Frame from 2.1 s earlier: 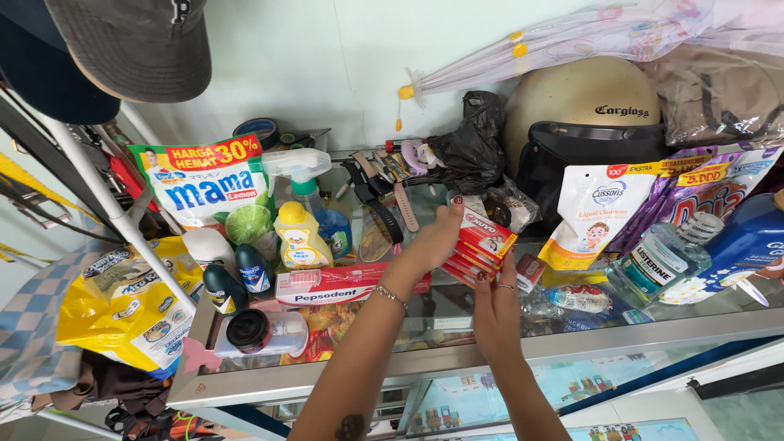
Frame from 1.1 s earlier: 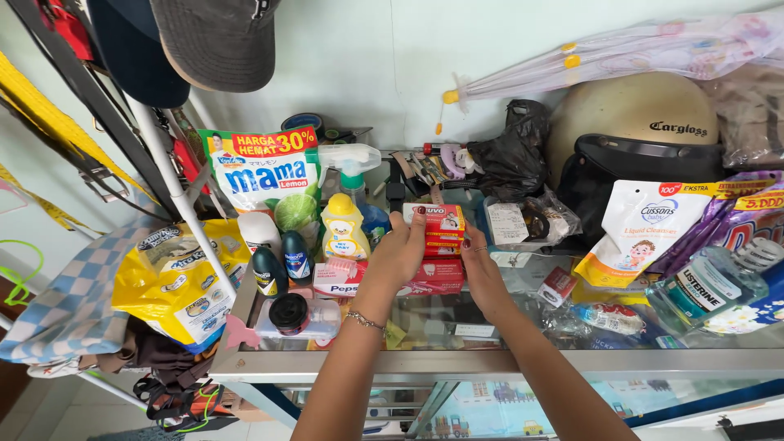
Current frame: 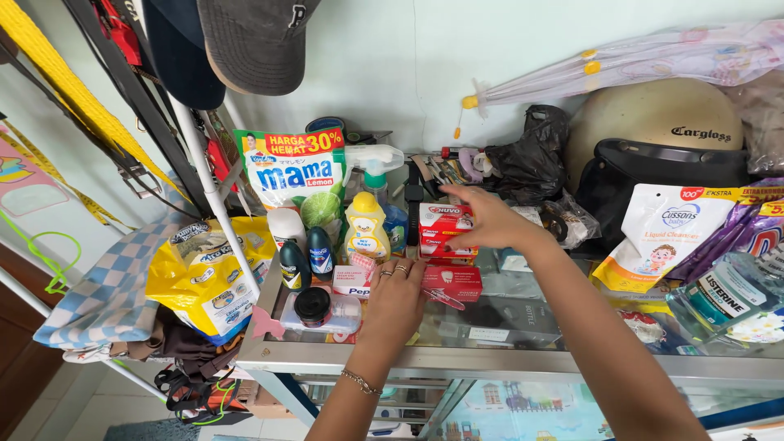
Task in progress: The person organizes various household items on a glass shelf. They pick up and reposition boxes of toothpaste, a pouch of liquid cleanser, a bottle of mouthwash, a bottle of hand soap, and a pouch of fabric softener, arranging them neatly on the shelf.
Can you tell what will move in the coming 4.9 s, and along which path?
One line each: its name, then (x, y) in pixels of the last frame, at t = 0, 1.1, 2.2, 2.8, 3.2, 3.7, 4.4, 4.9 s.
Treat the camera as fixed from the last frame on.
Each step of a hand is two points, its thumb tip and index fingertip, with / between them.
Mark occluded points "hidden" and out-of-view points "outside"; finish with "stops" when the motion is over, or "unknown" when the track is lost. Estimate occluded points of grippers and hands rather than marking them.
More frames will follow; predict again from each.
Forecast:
Pepsodent toothpaste box: (407, 283) (408, 284) (410, 290) (412, 291) (412, 291) (408, 291) (447, 304) (444, 307)
pink toothbrush: (408, 284) (410, 281) (404, 273) (418, 291) (418, 291) (401, 276) (444, 289) (440, 290)
translucent plastic case: (332, 315) (332, 315) (332, 315) (332, 315) (332, 315) (343, 323) (347, 321) (327, 328)
left hand: (425, 295)/(422, 262) (443, 307)/(423, 260) (433, 303)/(423, 275) (417, 253)/(411, 221) (397, 294)/(393, 270) (362, 347)/(347, 302) (362, 345)/(346, 299) (345, 357)/(328, 307)
right hand: (452, 249)/(443, 189) (469, 268)/(465, 212) (459, 277)/(451, 246) (461, 257)/(453, 216) (468, 270)/(482, 237) (414, 302)/(399, 278) (457, 316)/(442, 289) (453, 319)/(436, 293)

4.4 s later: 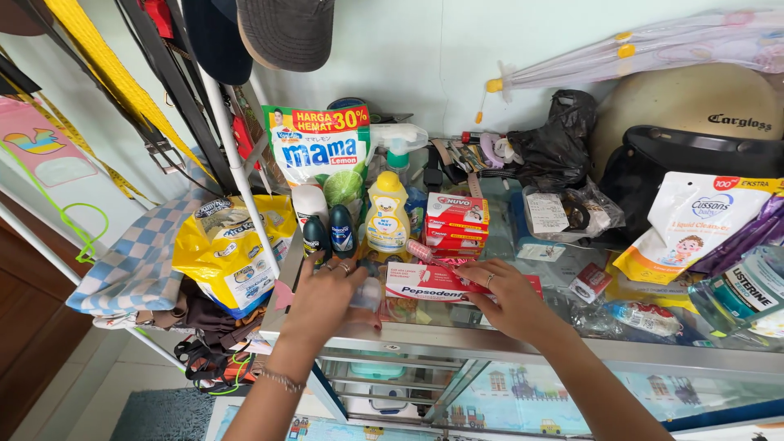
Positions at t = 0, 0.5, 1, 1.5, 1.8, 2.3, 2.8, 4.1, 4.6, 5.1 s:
Pepsodent toothpaste box: (462, 285) (459, 288) (422, 284) (417, 283) (419, 283) (421, 282) stops
pink toothbrush: (459, 269) (456, 271) (418, 270) (423, 269) (429, 268) (422, 265) (440, 273) stops
translucent plastic case: (363, 298) (344, 304) (340, 308) (339, 307) (340, 307) (315, 301) stops
left hand: (376, 322)/(361, 278) (360, 333)/(344, 284) (360, 334)/(340, 276) (364, 327)/(344, 265) (368, 320)/(348, 271) (373, 288)/(372, 256) (428, 230)/(407, 204) (420, 214)/(415, 214) (420, 215)/(426, 214) (420, 207)/(426, 208)
right hand: (471, 297)/(457, 270) (467, 301)/(452, 274) (431, 295)/(415, 270) (441, 287)/(427, 273) (444, 285)/(433, 270) (430, 287)/(415, 273) (481, 257)/(487, 207) (470, 254)/(474, 210) (467, 253)/(466, 213) (508, 218)/(483, 221)

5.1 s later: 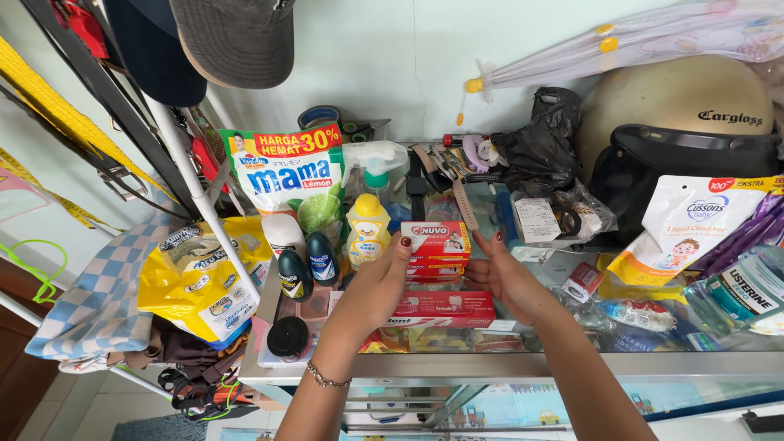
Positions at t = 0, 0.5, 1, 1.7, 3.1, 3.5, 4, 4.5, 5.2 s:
Pepsodent toothpaste box: (416, 309) (416, 309) (416, 309) (416, 309) (419, 318) (412, 314) (412, 314) (410, 311) (438, 333)
pink toothbrush: (435, 303) (435, 303) (435, 303) (435, 303) (424, 328) (387, 361) (368, 374) (394, 309) (429, 334)
small jar with black lid: (287, 337) (287, 337) (287, 337) (287, 337) (287, 337) (287, 337) (301, 322) stops
translucent plastic case: (295, 352) (295, 352) (295, 352) (295, 352) (295, 352) (295, 352) (322, 339) (317, 342) (313, 341)
left hand: (404, 238)/(411, 232) (403, 245)/(404, 236) (410, 261)/(395, 233) (401, 267)/(400, 246) (409, 335)/(394, 288) (347, 373)/(292, 304) (356, 354)/(320, 302) (349, 349)/(318, 307) (350, 350)/(316, 300)
right hand: (499, 234)/(474, 234) (493, 238)/(465, 244) (484, 251)/(464, 259) (461, 255)/(461, 221) (459, 339)/(458, 288) (427, 359)/(418, 328) (397, 386)/(391, 370) (416, 325)/(412, 293) (452, 347)/(438, 313)

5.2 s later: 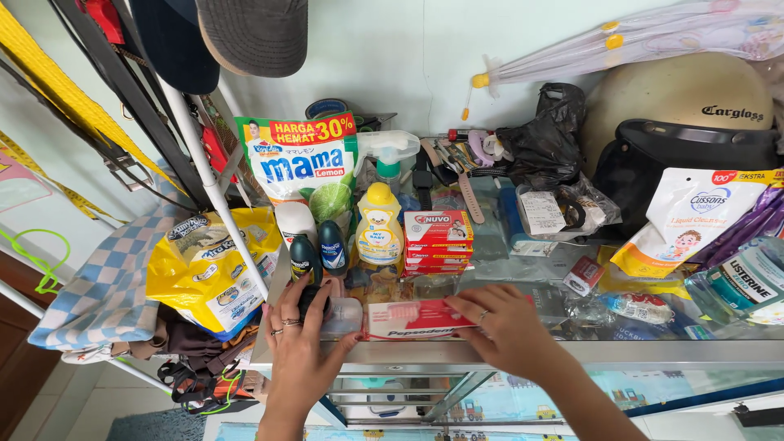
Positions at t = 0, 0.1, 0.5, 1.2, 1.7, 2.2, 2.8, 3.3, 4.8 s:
Pepsodent toothpaste box: (447, 318) (442, 319) (442, 321) (448, 305) (440, 298) (438, 293) (424, 288) (404, 290) (395, 292)
pink toothbrush: (443, 315) (440, 314) (444, 296) (444, 296) (444, 296) (435, 284) (416, 282) (391, 284) (387, 283)
translucent plastic case: (336, 317) (336, 317) (312, 316) (312, 316) (312, 316) (312, 316) (312, 316) (305, 322) (320, 326)
left hand: (360, 336)/(327, 287) (361, 338)/(326, 288) (358, 300)/(347, 265) (417, 326)/(413, 290) (385, 328)/(378, 272) (357, 336)/(354, 284) (336, 351)/(305, 282) (309, 346)/(285, 282) (422, 245)/(404, 222)
right hand: (460, 333)/(447, 300) (454, 336)/(441, 302) (481, 269)/(481, 223) (468, 281)/(463, 216) (488, 273)/(478, 225) (492, 311)/(488, 275) (477, 306)/(474, 267) (460, 307)/(477, 275) (490, 258)/(482, 248)

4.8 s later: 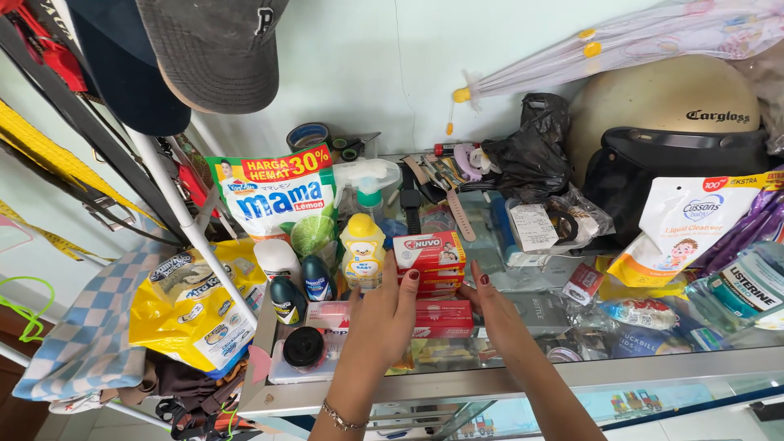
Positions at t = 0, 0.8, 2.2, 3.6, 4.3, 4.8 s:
white and yellow Cussons cleanser pouch: (688, 233) (688, 233) (688, 233) (612, 285) (608, 284) (614, 282)
left hand: (410, 274)/(392, 248) (406, 279)/(384, 250) (538, 303)/(520, 261) (585, 295)/(568, 277) (581, 291)/(567, 282) (595, 298)/(571, 283)
right hand: (484, 277)/(476, 265) (493, 274)/(478, 259) (585, 299)/(566, 277) (586, 308)/(584, 284) (595, 308)/(583, 285) (592, 305)/(578, 293)

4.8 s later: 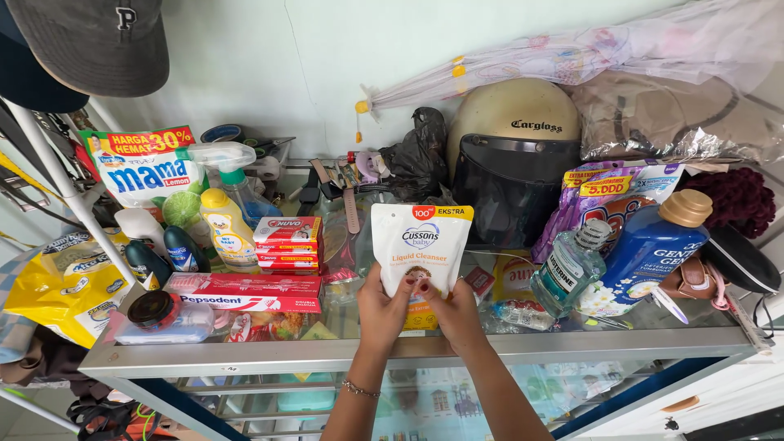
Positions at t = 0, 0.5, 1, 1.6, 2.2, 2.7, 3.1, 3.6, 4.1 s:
white and yellow Cussons cleanser pouch: (420, 258) (424, 277) (425, 277) (423, 278) (421, 269) (380, 242) (351, 210) (340, 201) (325, 197)
left hand: (412, 274)/(402, 264) (418, 241)/(410, 235) (405, 263)/(402, 257) (414, 292)/(409, 273) (404, 316)/(400, 280) (348, 248)/(335, 205) (350, 299)/(345, 262) (363, 325)/(365, 294) (310, 251)/(281, 211)
right hand: (422, 285)/(420, 277) (444, 241)/(445, 235) (450, 254)/(448, 245) (433, 287)/(432, 273) (429, 320)/(427, 292) (371, 292)/(382, 273) (354, 255)/(357, 234) (348, 247)/(348, 223) (338, 237)/(332, 216)

